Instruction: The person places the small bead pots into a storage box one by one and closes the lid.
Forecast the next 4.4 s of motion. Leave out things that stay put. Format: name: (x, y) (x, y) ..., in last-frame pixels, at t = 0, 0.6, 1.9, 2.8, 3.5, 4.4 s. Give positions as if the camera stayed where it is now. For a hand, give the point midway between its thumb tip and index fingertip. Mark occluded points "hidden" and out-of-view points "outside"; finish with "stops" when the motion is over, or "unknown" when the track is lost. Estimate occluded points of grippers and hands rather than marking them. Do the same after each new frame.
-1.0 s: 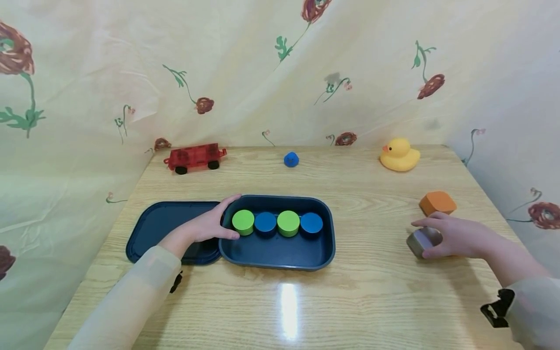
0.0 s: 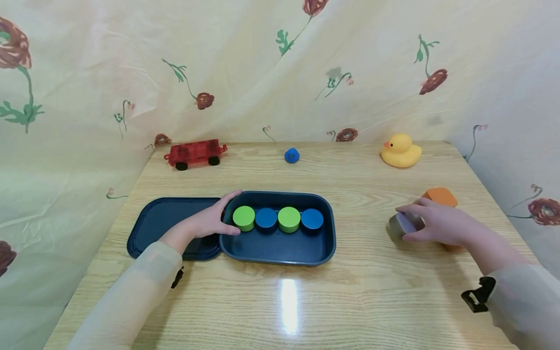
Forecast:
white square bead pot: (405, 226) (371, 208) (292, 221) (275, 228) (261, 235) (252, 237)
right hand: (408, 225) (373, 208) (293, 221) (279, 227) (265, 236) (259, 238)

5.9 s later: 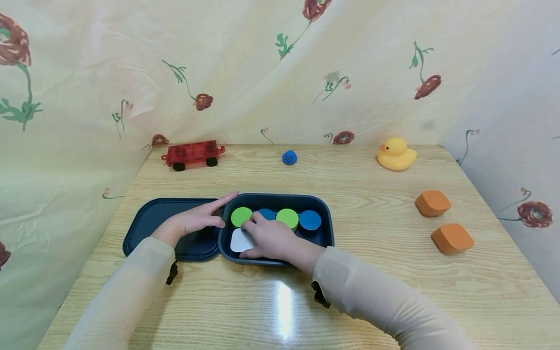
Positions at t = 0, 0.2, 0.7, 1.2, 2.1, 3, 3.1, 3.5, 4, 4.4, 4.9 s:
orange square bead pot: (452, 239) (452, 239) (452, 239) (452, 239) (452, 239) (452, 239) (452, 239) (452, 239) (444, 239) (441, 239) (420, 228)
right hand: (250, 241) (249, 241) (260, 225) (307, 199) (365, 196) (420, 210) (426, 213) (436, 219) (438, 222) (437, 226) (416, 219)

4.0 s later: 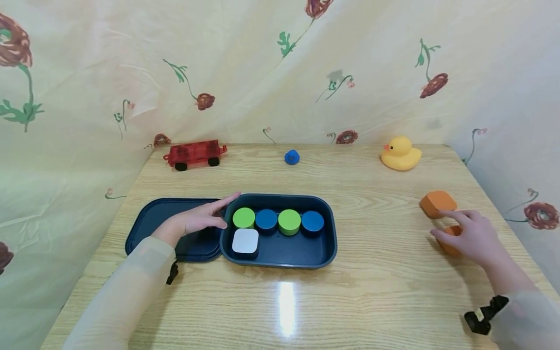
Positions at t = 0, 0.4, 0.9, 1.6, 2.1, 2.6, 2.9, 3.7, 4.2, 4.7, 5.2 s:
orange square bead pot: (452, 241) (450, 241) (427, 230) (373, 210) (340, 204) (307, 219) (291, 232) (275, 246) stops
right hand: (445, 223) (444, 228) (422, 220) (369, 204) (334, 200) (301, 217) (285, 233) (270, 250) (270, 250) (284, 248) (281, 248)

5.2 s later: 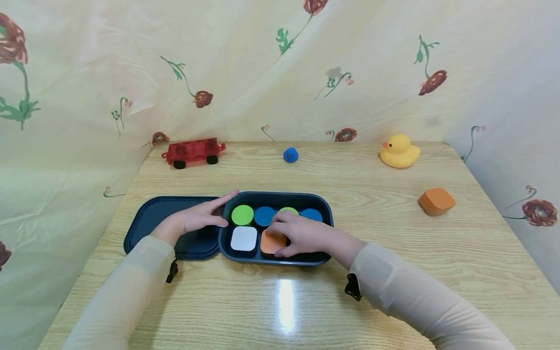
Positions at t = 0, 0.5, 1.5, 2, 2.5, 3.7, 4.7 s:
orange square bead pot: (437, 201) (437, 201) (437, 201) (437, 201) hidden (435, 202) (373, 185)
right hand: (279, 246) (285, 245) (289, 233) (342, 194) (400, 183) (440, 198) (378, 184)

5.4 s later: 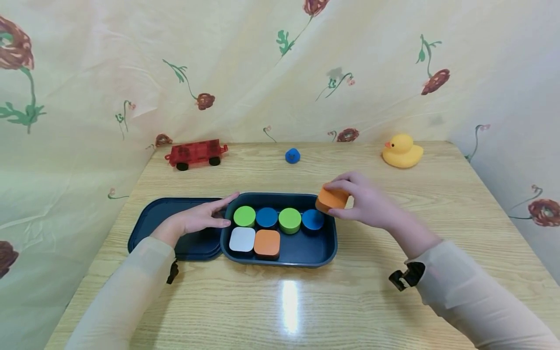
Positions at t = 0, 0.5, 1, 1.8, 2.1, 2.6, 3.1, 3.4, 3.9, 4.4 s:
orange square bead pot: (332, 200) (310, 225) (299, 242) (295, 245) stops
right hand: (337, 201) (314, 228) (304, 246) (299, 249) (299, 249) (299, 250) (299, 250) (299, 249) (303, 239) (305, 235)

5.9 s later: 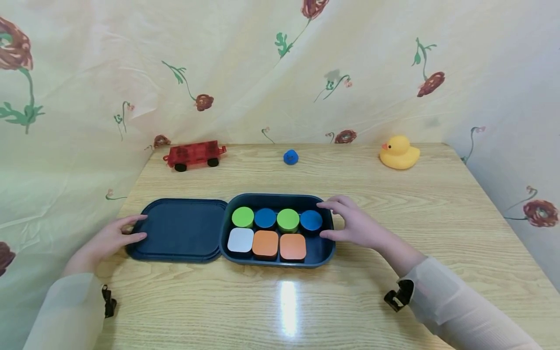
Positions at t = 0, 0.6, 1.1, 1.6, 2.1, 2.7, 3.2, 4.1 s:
dark blue box lid: (177, 229) (176, 229) (173, 227) (167, 215) (158, 186) (200, 162) (241, 158) (279, 160)
left hand: (156, 225) (155, 216) (144, 205) (131, 192) (111, 169) (156, 147) (198, 139) (235, 146)
right hand: (329, 221) (329, 224) (329, 223) (332, 218) (334, 206) (322, 177) (316, 161) (338, 148)

